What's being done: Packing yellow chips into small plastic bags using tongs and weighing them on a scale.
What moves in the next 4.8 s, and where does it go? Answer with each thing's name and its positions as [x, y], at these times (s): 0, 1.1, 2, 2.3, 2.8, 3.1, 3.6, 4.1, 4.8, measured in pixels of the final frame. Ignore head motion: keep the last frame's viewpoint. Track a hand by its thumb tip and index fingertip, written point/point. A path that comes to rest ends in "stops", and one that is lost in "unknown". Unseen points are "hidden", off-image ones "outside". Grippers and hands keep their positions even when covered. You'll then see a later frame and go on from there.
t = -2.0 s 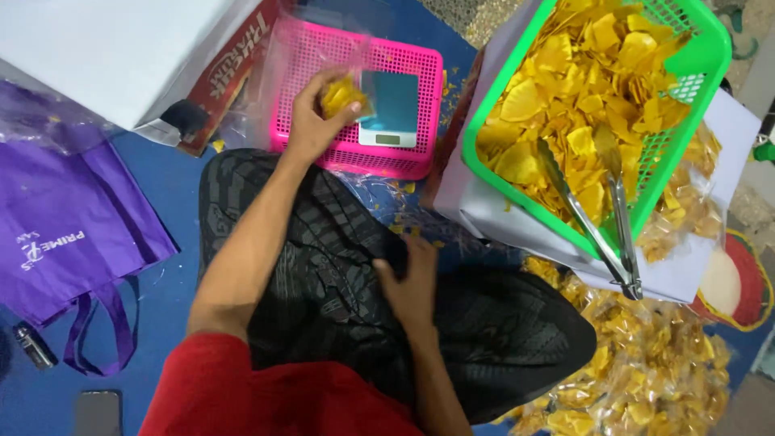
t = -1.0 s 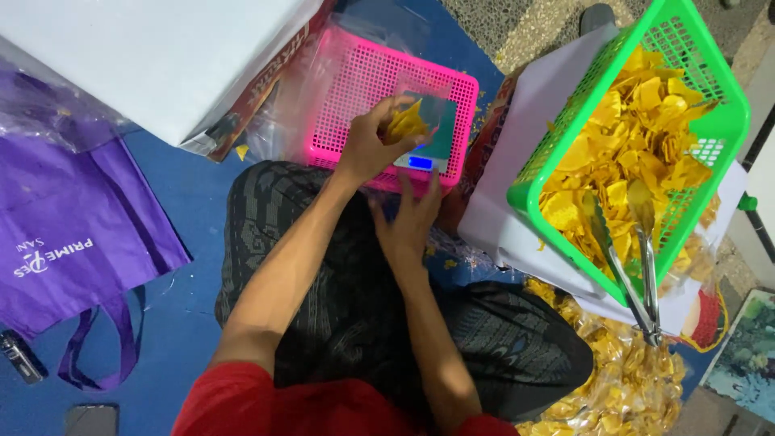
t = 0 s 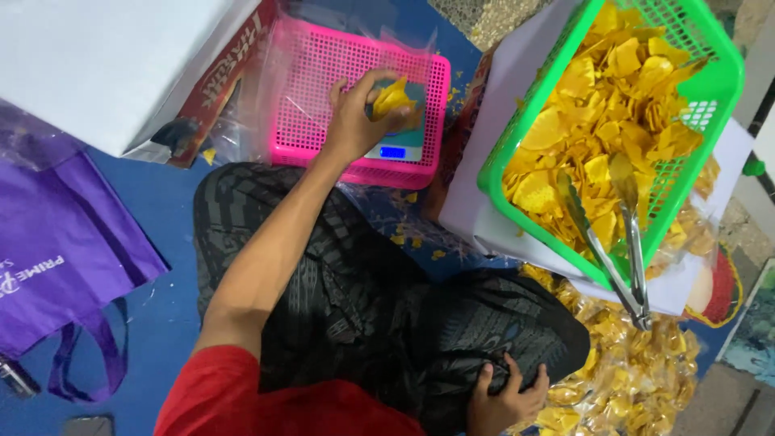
left hand: [409, 112]/[398, 74] [416, 120]/[377, 48] [413, 116]/[374, 47] [411, 116]/[371, 50] [398, 109]/[363, 51] [394, 105]/[389, 69] [407, 120]/[387, 65] [412, 115]/[391, 56] [411, 121]/[392, 71]

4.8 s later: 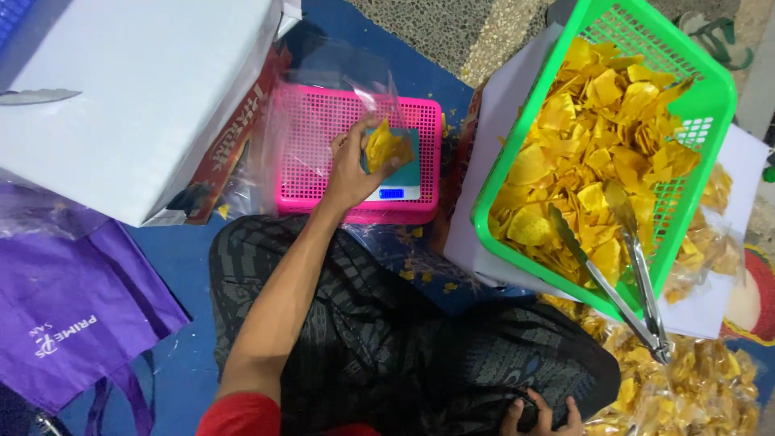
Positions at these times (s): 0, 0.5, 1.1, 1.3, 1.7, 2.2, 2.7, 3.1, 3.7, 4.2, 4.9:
small clear plastic bag of yellow chips: [386, 144] [386, 146] [373, 134] stops
left hand: [400, 162]/[378, 119] [398, 163]/[380, 117] [388, 155]/[360, 108] [389, 159]/[373, 118] [393, 160]/[361, 109] [399, 164]/[371, 114] [398, 160]/[365, 108] stops

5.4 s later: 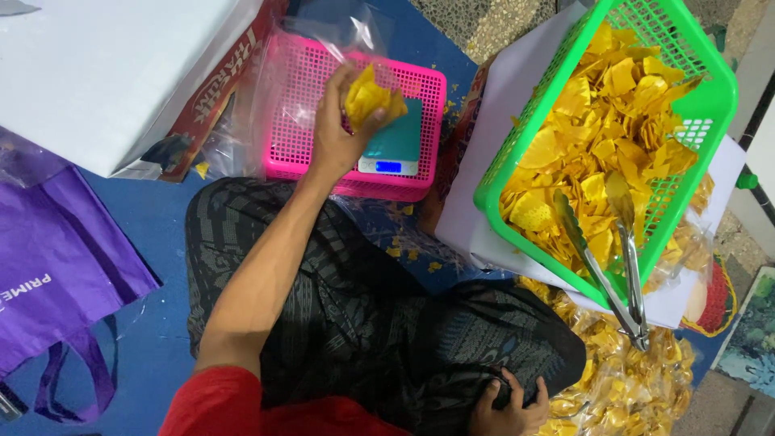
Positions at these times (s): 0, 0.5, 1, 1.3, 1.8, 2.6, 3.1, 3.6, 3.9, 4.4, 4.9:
small clear plastic bag of yellow chips: [371, 96] [361, 92] [360, 93] [377, 113] [379, 118] [369, 108] [372, 109] [378, 111] stops
left hand: [388, 114]/[352, 64] [378, 108]/[348, 62] [379, 118]/[361, 81] [390, 132]/[379, 112] [388, 132]/[385, 121] [387, 129]/[376, 97] [388, 129]/[378, 103] [393, 128]/[380, 99] [398, 130]/[368, 79] stops

